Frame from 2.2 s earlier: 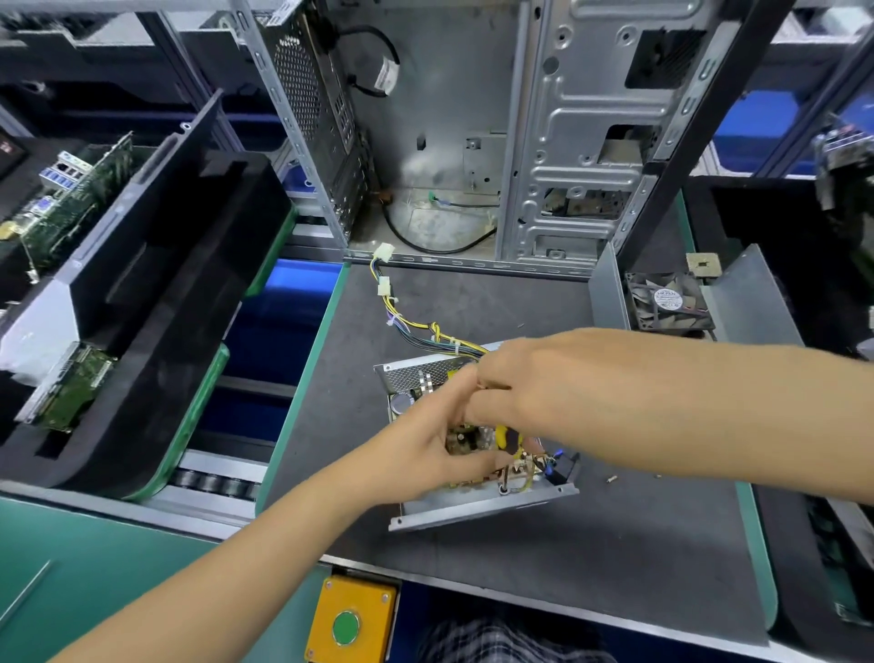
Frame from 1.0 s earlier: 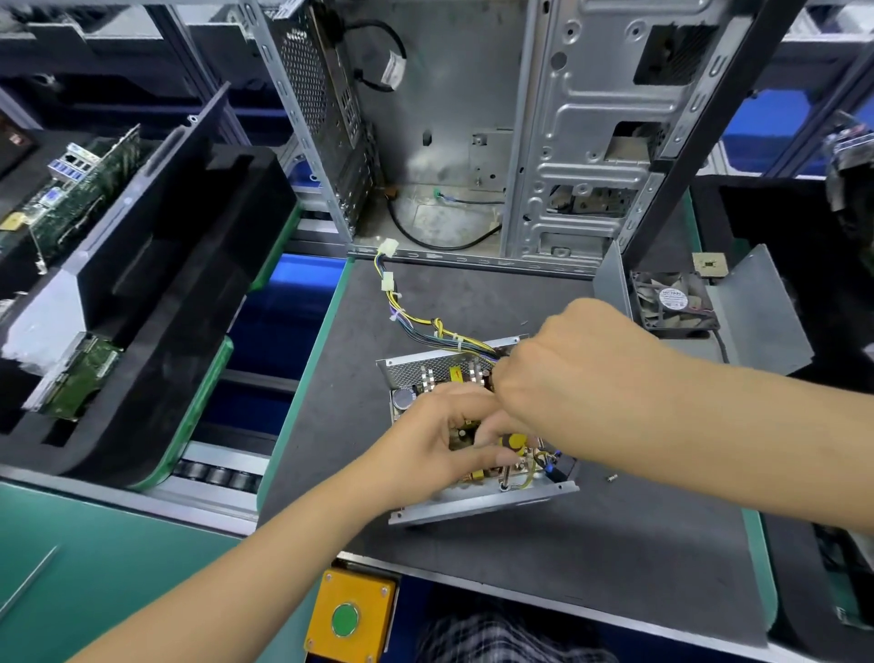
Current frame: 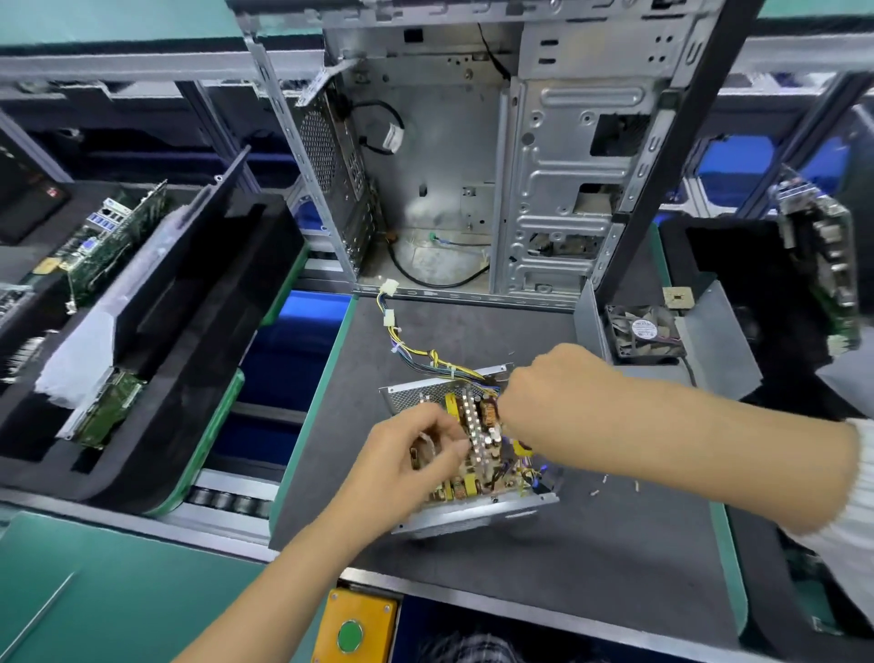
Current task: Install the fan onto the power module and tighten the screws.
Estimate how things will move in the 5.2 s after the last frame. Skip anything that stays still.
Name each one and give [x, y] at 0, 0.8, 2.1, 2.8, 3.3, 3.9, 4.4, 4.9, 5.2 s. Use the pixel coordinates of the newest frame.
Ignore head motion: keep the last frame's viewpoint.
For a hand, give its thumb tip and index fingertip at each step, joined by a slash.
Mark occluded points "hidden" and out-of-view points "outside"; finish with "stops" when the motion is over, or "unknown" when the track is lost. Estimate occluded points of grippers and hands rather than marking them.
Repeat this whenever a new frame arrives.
silver metal power supply module: [468, 451] [461, 453] [443, 448] stops
yellow and black screwdriver: [519, 446] [533, 337] [550, 405] [560, 404] [616, 393] [623, 459] [552, 431] [590, 381] [638, 341]
left hand: [464, 440]/[467, 442] [456, 436]/[461, 451] [483, 391]/[492, 408] [491, 396]/[502, 402] [498, 406]/[512, 403] stops
right hand: [515, 404]/[532, 413] [514, 369]/[526, 379] [504, 421]/[522, 450] [507, 420]/[519, 439] [576, 407]/[578, 423] [603, 474]/[608, 474] [538, 442]/[548, 437] [564, 408]/[566, 411] [601, 362]/[604, 377]

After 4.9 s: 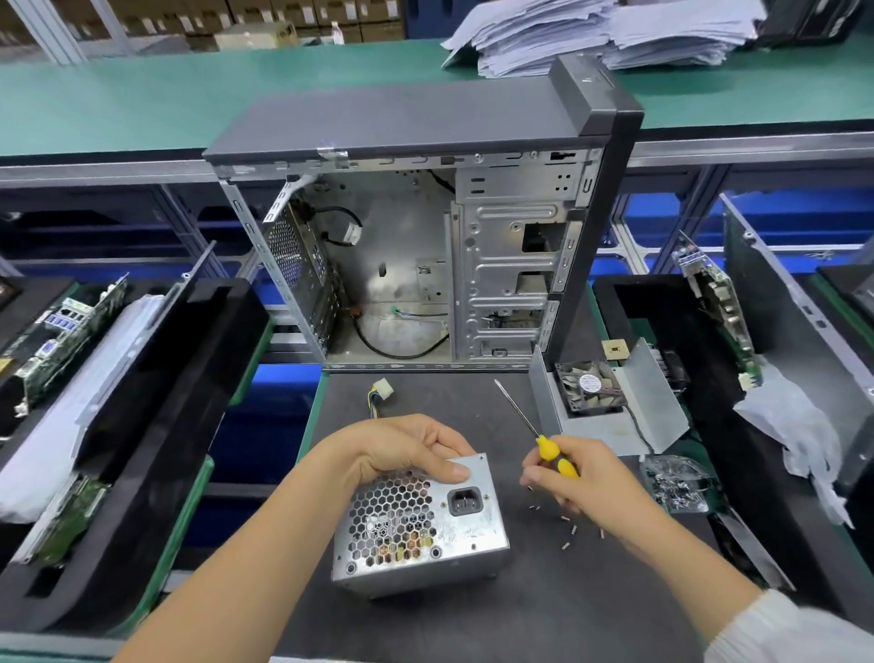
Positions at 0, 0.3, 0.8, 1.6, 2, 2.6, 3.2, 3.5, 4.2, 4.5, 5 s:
yellow and black screwdriver: [546, 447] [579, 411] [540, 493] [549, 488] [548, 461] [520, 451] [514, 446] [497, 456] [490, 462] [505, 453] [511, 465]
left hand: [464, 478]/[481, 471] [465, 479]/[483, 474] [466, 480]/[482, 473] [463, 478]/[479, 474] [465, 479]/[479, 474] [465, 479]/[479, 474] [465, 479]/[479, 476] [465, 478]/[477, 472] [466, 477]/[480, 472] [471, 491]/[482, 475] [481, 500]/[497, 490]
right hand: [527, 474]/[529, 477] [552, 431]/[557, 445] [522, 505]/[539, 506] [541, 500]/[551, 504] [529, 477]/[533, 487] [495, 478]/[498, 486] [493, 482]/[501, 477] [483, 485]/[497, 493] [473, 491]/[487, 489] [475, 499]/[497, 485] [475, 501]/[498, 494]

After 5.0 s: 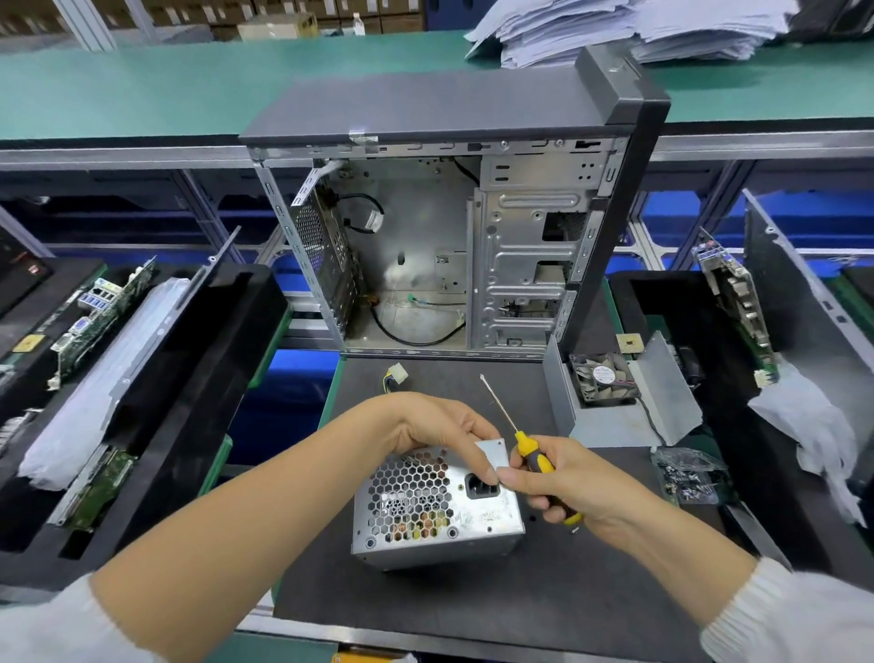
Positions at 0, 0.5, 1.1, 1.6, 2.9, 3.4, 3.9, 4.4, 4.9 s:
yellow and black screwdriver: [526, 446] [530, 455] [580, 417] [577, 441] [526, 452] [531, 442] [508, 431] [523, 436] [522, 436]
left hand: [495, 479]/[511, 469] [497, 477]/[506, 467] [498, 476]/[510, 467] [496, 475]/[505, 467] [491, 477]/[508, 469] [492, 472]/[503, 461] stops
right hand: [490, 479]/[512, 473] [494, 479]/[513, 480] [589, 430]/[583, 425] [575, 448]/[579, 445] [534, 443]/[513, 423] [557, 413]/[523, 409] [522, 384]/[516, 399] [536, 407]/[528, 407] [505, 402]/[531, 398]

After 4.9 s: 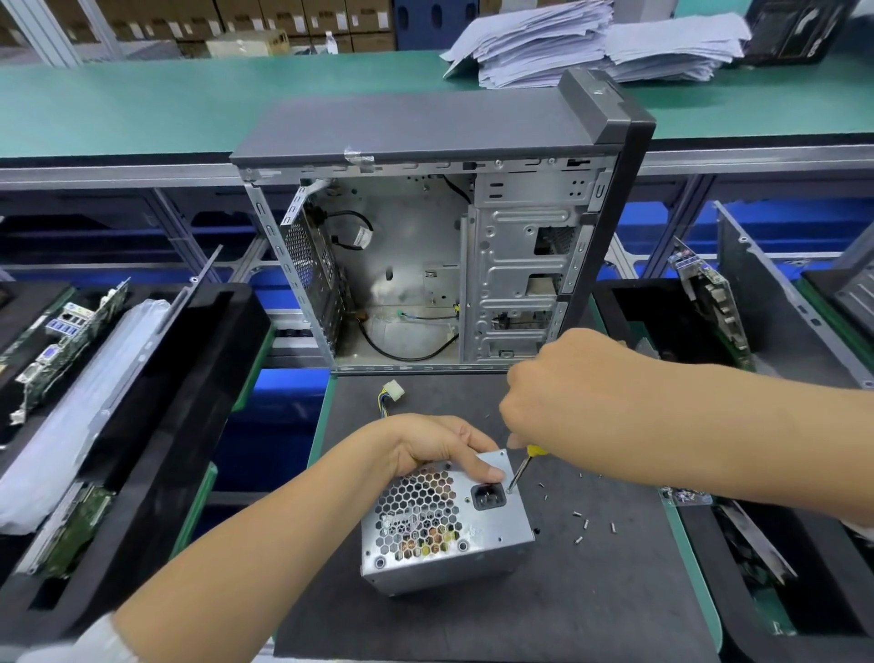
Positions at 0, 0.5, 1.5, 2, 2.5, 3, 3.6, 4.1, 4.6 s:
yellow and black screwdriver: [534, 451] [536, 454] [524, 447] [523, 465] [521, 463] [520, 472] [525, 448] stops
right hand: [513, 417]/[542, 414] [522, 420]/[546, 418] [498, 401]/[518, 410] [502, 400]/[526, 412] [499, 409]/[503, 404] [498, 418]/[504, 416] [513, 423]/[477, 398] [524, 416]/[488, 401] [524, 408]/[489, 396]

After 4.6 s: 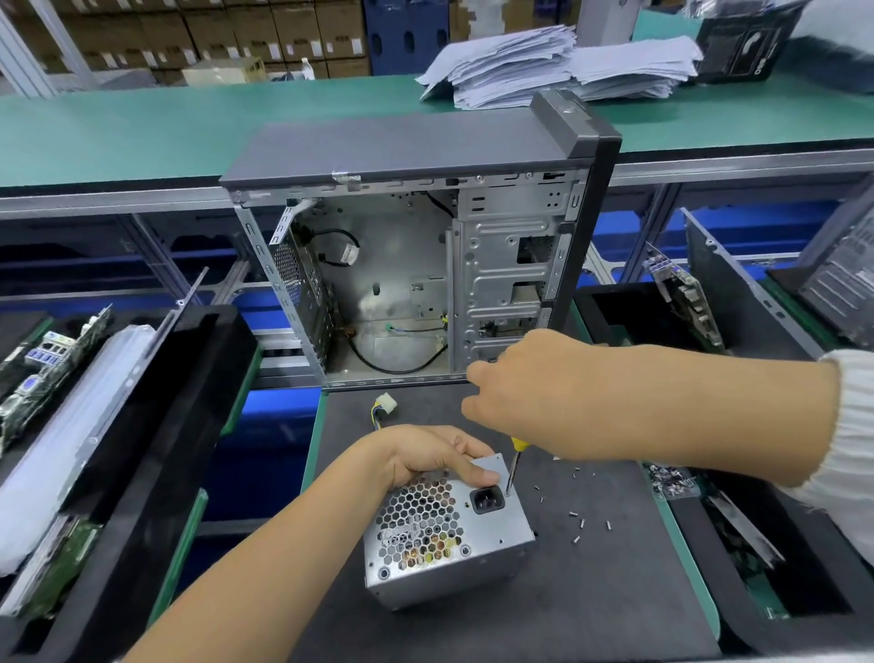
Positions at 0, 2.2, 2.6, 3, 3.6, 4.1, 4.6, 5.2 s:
silver metal power supply module: [448, 530] [443, 531] [471, 544] [474, 542] [475, 549] stops
yellow and black screwdriver: [519, 446] [523, 411] [516, 428] [514, 463] [522, 444] [510, 500] [510, 523] [498, 531]
left hand: [492, 486]/[505, 485] [492, 483]/[506, 482] [523, 498]/[530, 502] [501, 497]/[494, 502] [493, 502]/[490, 508] [485, 500]/[491, 504] stops
right hand: [517, 409]/[482, 399] [534, 366]/[541, 374] [523, 445]/[541, 447] [520, 474]/[530, 465] [498, 481]/[514, 485] [498, 514]/[495, 516] [490, 529]/[487, 517] [506, 524]/[507, 519]

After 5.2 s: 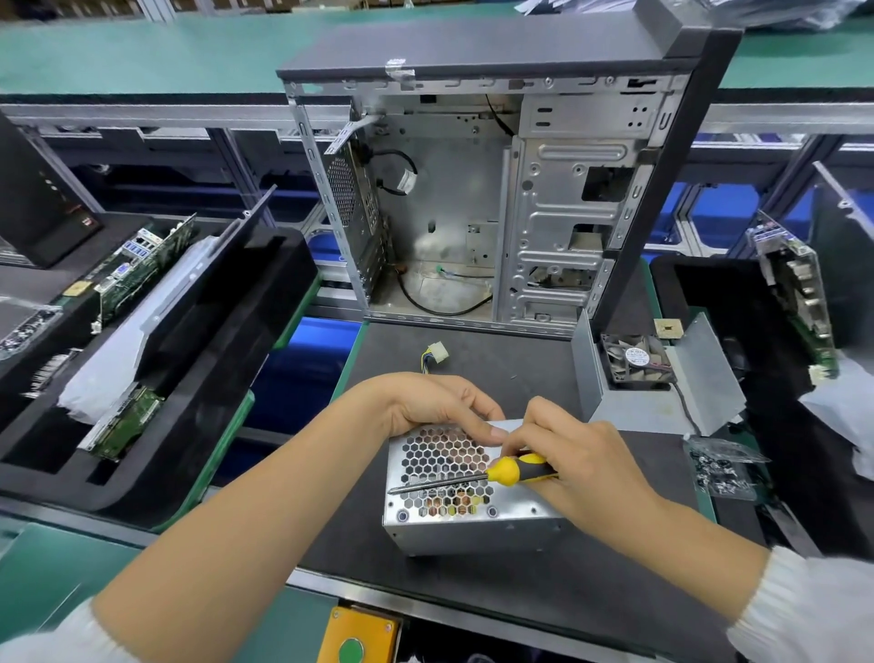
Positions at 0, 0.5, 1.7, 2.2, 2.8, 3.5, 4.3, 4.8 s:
yellow and black screwdriver: [501, 472] [501, 511] [531, 514] [551, 482] [529, 396] [579, 412] [540, 408] [545, 404]
left hand: [502, 440]/[505, 444] [500, 443]/[504, 446] [495, 457]/[506, 447] [492, 467]/[507, 450] stops
right hand: [511, 467]/[513, 461] [511, 474]/[525, 478] [552, 477]/[521, 481] [520, 476]/[499, 458] [526, 425]/[532, 405] [566, 426]/[586, 410] [558, 377]/[562, 377] unknown

